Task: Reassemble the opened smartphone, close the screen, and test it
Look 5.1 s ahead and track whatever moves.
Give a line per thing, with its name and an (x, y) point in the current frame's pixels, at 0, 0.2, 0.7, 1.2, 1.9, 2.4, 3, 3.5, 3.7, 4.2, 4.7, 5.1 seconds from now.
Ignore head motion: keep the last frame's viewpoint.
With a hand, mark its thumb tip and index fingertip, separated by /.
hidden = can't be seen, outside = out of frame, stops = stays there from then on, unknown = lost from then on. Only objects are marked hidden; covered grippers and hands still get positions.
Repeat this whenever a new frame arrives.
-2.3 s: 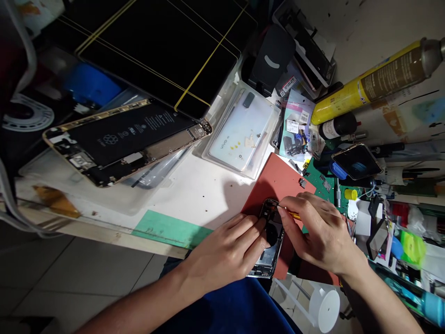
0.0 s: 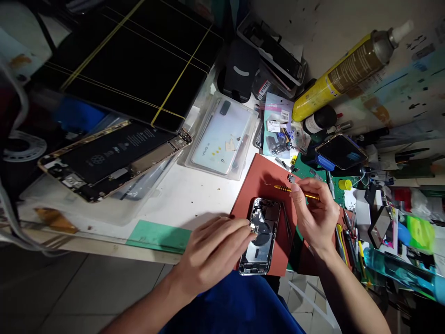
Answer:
gold precision screwdriver: (296, 192) (298, 228) (297, 265) (294, 274) (294, 276) (293, 269) (284, 252) (278, 249) (274, 249) (267, 250) (264, 247) (265, 246)
left hand: (247, 233)/(253, 228) (248, 238)/(255, 226) (250, 260)/(255, 262) (251, 259)/(253, 261) (252, 258)/(253, 260) (256, 262)/(257, 263) (258, 286)/(252, 260) (254, 278)/(253, 258) (256, 278)/(258, 255) stops
right hand: (295, 188)/(298, 187) (298, 219)/(300, 217) (295, 256)/(298, 254) (290, 269)/(294, 268) (289, 273)/(294, 273) (289, 265)/(292, 260) (282, 247)/(282, 249) (277, 245)/(273, 244) (271, 249)/(262, 243) (268, 250)/(253, 249) (264, 249)/(251, 249) (263, 243)/(252, 243)

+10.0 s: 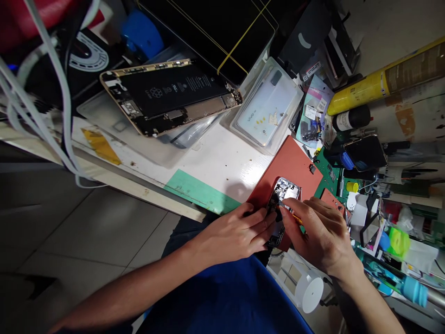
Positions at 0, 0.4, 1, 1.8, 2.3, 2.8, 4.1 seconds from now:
gold precision screwdriver: (296, 218) (294, 217) (296, 217) (322, 203) (320, 202) (312, 201) (312, 199)
left hand: (271, 243)/(277, 223) (268, 240)/(276, 224) (270, 241)/(276, 223) (281, 239)/(277, 212) (279, 239)/(273, 215) (280, 239)/(272, 217) (280, 240)/(275, 214)
right hand: (287, 213)/(282, 205) (291, 219)/(279, 211) (293, 216)/(283, 207) (313, 201)/(315, 195) (312, 200)/(313, 192) (313, 203)/(301, 194) (305, 193)/(299, 191)

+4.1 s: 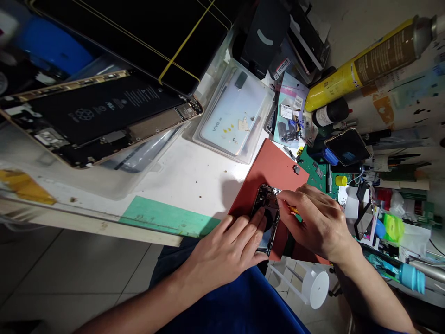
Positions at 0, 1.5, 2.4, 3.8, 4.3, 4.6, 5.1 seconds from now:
opened smartphone chassis with black interior: (265, 220) (265, 221) (264, 220) (263, 220) (265, 219) (267, 218) (285, 265)
gold precision screwdriver: (292, 210) (285, 196) hidden (304, 203) (302, 210) stops
left hand: (268, 254)/(261, 226) (267, 254)/(265, 219) (267, 255)/(264, 220) (250, 246)/(238, 214) unknown
right hand: (285, 202)/(278, 202) (284, 200)/(269, 199) (277, 199)/(265, 203) (309, 222)/(301, 224) (275, 254)/(275, 238) (275, 240)/(272, 250) (311, 292)/(285, 277)

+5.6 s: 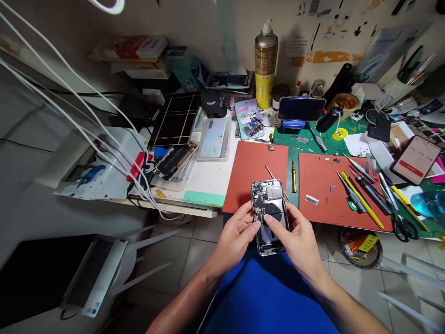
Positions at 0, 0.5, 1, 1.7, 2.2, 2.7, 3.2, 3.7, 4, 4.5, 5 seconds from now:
right hand: (268, 215)/(270, 204) (266, 217)/(270, 202) (265, 214)/(270, 200) (265, 216)/(273, 200) (266, 217)/(275, 197) (265, 217)/(275, 197) (265, 217)/(275, 194) (265, 217)/(275, 195) (267, 215)/(273, 199) stops

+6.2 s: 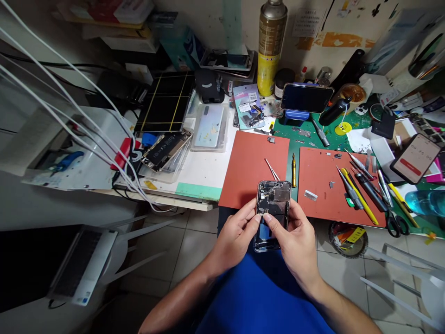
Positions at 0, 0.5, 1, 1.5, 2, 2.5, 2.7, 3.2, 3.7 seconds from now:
opened smartphone chassis with black interior: (272, 216) (273, 217) (273, 216) (274, 216) (275, 216) (273, 215) (273, 213) (276, 209) (279, 208)
left hand: (262, 214)/(263, 193) (262, 216)/(263, 195) (263, 215)/(264, 193) (263, 215)/(264, 195) (264, 215)/(267, 193) (265, 217)/(268, 195) (266, 219)/(270, 198) (269, 223)/(272, 198) (271, 229)/(277, 201)

